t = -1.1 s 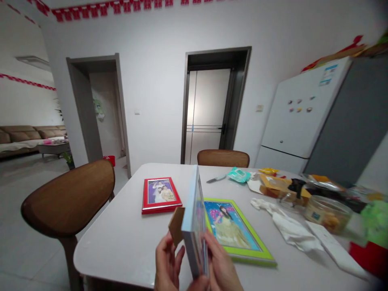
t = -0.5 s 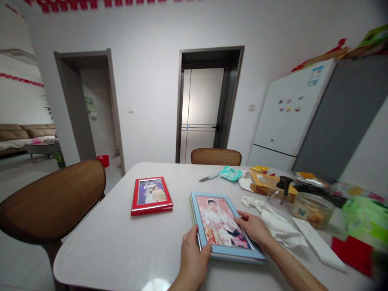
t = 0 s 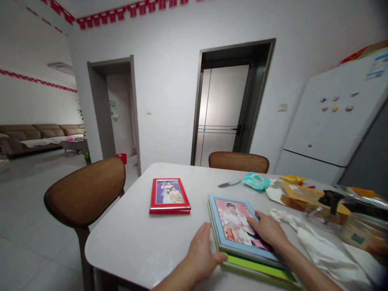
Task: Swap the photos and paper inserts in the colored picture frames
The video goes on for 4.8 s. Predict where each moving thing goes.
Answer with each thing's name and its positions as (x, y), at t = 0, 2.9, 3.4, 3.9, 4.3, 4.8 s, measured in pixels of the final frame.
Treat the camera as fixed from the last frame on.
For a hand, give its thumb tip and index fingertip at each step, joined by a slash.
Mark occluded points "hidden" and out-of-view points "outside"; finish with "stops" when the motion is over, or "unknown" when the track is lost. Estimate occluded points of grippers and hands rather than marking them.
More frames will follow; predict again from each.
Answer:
larger red picture frame: (169, 193) (173, 262) (174, 261) stops
left hand: (217, 249)/(208, 220) (148, 258)/(148, 234) (147, 259)/(149, 234) (148, 258)/(149, 233) (148, 259)/(149, 233) (151, 256)/(147, 233)
right hand: (248, 215)/(251, 213) (155, 249)/(154, 252) (167, 228)/(167, 228) (172, 264)/(162, 254) (171, 284)/(163, 284) (180, 264)/(173, 248)

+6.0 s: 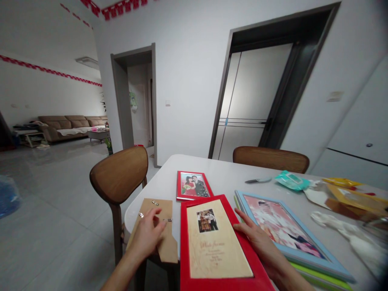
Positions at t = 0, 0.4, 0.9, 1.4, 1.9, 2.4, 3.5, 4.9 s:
larger red picture frame: (216, 241) (214, 239) (215, 244) (216, 245) (216, 243) (219, 250) (219, 250) (213, 240)
larger brown backing board: (155, 228) (152, 226) (152, 226) (152, 226) (152, 226) (152, 226) (152, 226) (212, 237)
purple wedding photo with beige insert: (215, 239) (203, 219) (181, 237) (183, 236) (179, 231) (202, 227) (213, 241) hidden
left hand: (165, 219)/(164, 210) (227, 236)/(210, 200) (162, 234)/(157, 216) (169, 263)/(177, 237) (174, 255)/(187, 235) (189, 236)/(189, 223) outside/(212, 257) (214, 282)/(206, 244)
right hand: (233, 223)/(235, 209) (226, 217)/(227, 198) (234, 233)/(229, 219) (234, 235)/(231, 226) (230, 235)/(225, 222) (221, 225)/(211, 215) (224, 226)/(225, 224) (236, 272)/(229, 252)

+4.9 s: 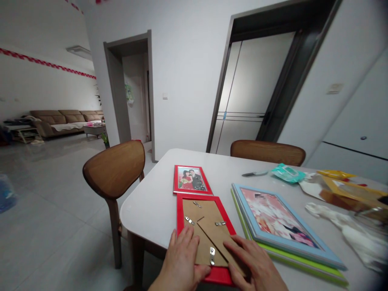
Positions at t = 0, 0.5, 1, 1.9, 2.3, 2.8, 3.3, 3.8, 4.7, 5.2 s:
larger red picture frame: (207, 234) (205, 231) (207, 230) (206, 230) (207, 230) (203, 229) (203, 231) (204, 230) (221, 205) (299, 206)
larger brown backing board: (206, 231) (205, 230) (207, 229) (206, 227) (206, 227) (201, 227) (201, 228) (202, 229) (219, 195) hidden
left hand: (208, 273)/(201, 236) (209, 284)/(197, 242) (206, 281)/(194, 240) (206, 283)/(195, 241) (207, 286)/(195, 242) (207, 287)/(195, 243) (206, 289)/(196, 244) (205, 288)/(194, 250) (223, 237)/(213, 222) (290, 230)/(262, 209)
right hand: (230, 262)/(224, 244) (226, 260)/(219, 244) (219, 227)/(216, 227) (215, 270)/(201, 263) (211, 254)/(199, 244) (193, 224)/(184, 220) (192, 222)/(183, 218) (195, 199)/(199, 203) (226, 226)/(219, 213) (318, 212)/(317, 201)

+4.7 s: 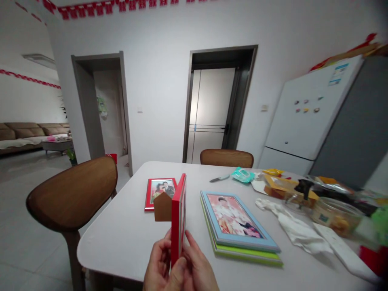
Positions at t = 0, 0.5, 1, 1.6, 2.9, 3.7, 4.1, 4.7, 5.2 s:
larger red picture frame: (179, 218) (237, 207) (239, 213) (241, 221) (226, 205) stops
smaller red picture frame: (161, 192) (161, 192) (161, 192) (161, 192) (167, 221) (148, 221) (153, 230) (158, 236) (161, 238)
smaller brown backing board: hidden hidden hidden hidden hidden (145, 223) (149, 232) (154, 237) (156, 241)
purple wedding photo with beige insert: hidden (237, 205) (238, 212) (241, 220) (226, 204) stops
red-dress couple photo with white insert: (162, 189) (162, 189) (162, 189) (162, 189) (167, 220) hidden hidden hidden hidden
left hand: (178, 251)/(173, 237) (229, 230)/(214, 215) (230, 252)/(218, 222) (228, 258)/(217, 223) (181, 275)/(173, 241) (126, 238)/(123, 221) (127, 263)/(126, 242) (146, 268)/(142, 240) (149, 283)/(142, 247)
right hand: (186, 239)/(184, 225) (254, 209)/(256, 199) (254, 212)/(253, 203) (259, 221)/(256, 213) (192, 243)/(190, 226) (151, 249)/(153, 229) (157, 264)/(153, 252) (155, 261)/(149, 259) (165, 236)/(162, 233)

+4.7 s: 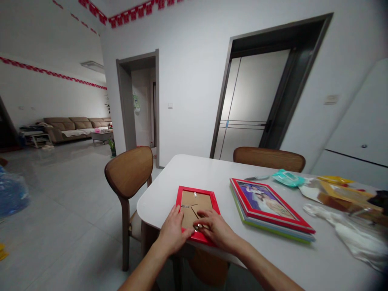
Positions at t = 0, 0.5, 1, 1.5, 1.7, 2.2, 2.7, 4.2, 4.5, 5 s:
smaller red picture frame: (198, 213) (199, 215) (199, 214) (198, 213) (198, 213) (196, 214) (198, 216) (212, 217) (213, 213) (216, 219)
smaller brown backing board: (197, 210) (197, 215) (199, 214) (196, 212) (196, 212) (193, 214) (194, 215) (162, 211) (158, 212) (158, 212)
red-dress couple photo with white insert: hidden hidden hidden hidden hidden hidden hidden (211, 215) (211, 207) (182, 209)
left hand: (192, 230)/(186, 211) (195, 240)/(187, 216) (194, 241)/(187, 226) (194, 241)/(187, 226) (194, 241)/(188, 223) (195, 243)/(188, 226) (196, 243)/(189, 228) (161, 209)/(158, 199) (228, 231)/(219, 206) (166, 210)/(164, 201)
right hand: (199, 227)/(194, 225) (206, 212)/(202, 210) (212, 208)/(209, 210) (188, 205)/(188, 206) (184, 204)/(186, 205) (194, 198)/(193, 198) (197, 209)/(198, 203) (229, 214)/(229, 202) (227, 207)/(228, 193) (232, 216)/(232, 208)

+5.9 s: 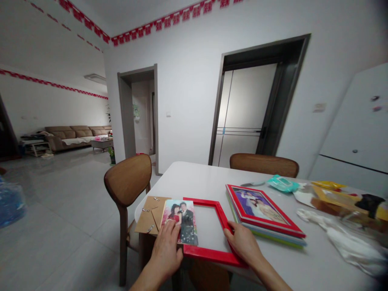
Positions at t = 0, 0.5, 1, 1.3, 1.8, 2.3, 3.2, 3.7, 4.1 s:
smaller brown backing board: (152, 215) (152, 215) (152, 215) (152, 215) (152, 215) (152, 215) (152, 216) (174, 214) (202, 222)
red-dress couple photo with white insert: (180, 221) (176, 217) (190, 208) (210, 219) (205, 223) (204, 223) (201, 220) (201, 220) hidden
left hand: (176, 248)/(181, 225) (175, 229)/(183, 220) (177, 208)/(182, 206) (192, 228)/(189, 217) (199, 247)/(199, 230) (204, 250)/(206, 240) (142, 235)/(145, 221) (176, 234)/(176, 221) (201, 245)/(199, 234)
right hand: (227, 228)/(226, 224) (224, 226)/(222, 217) (207, 211)/(198, 208) (224, 210)/(217, 206) (218, 216)/(211, 215) (216, 217)/(218, 220) (164, 228)/(167, 220) (199, 230)/(194, 219) (223, 239)/(217, 233)

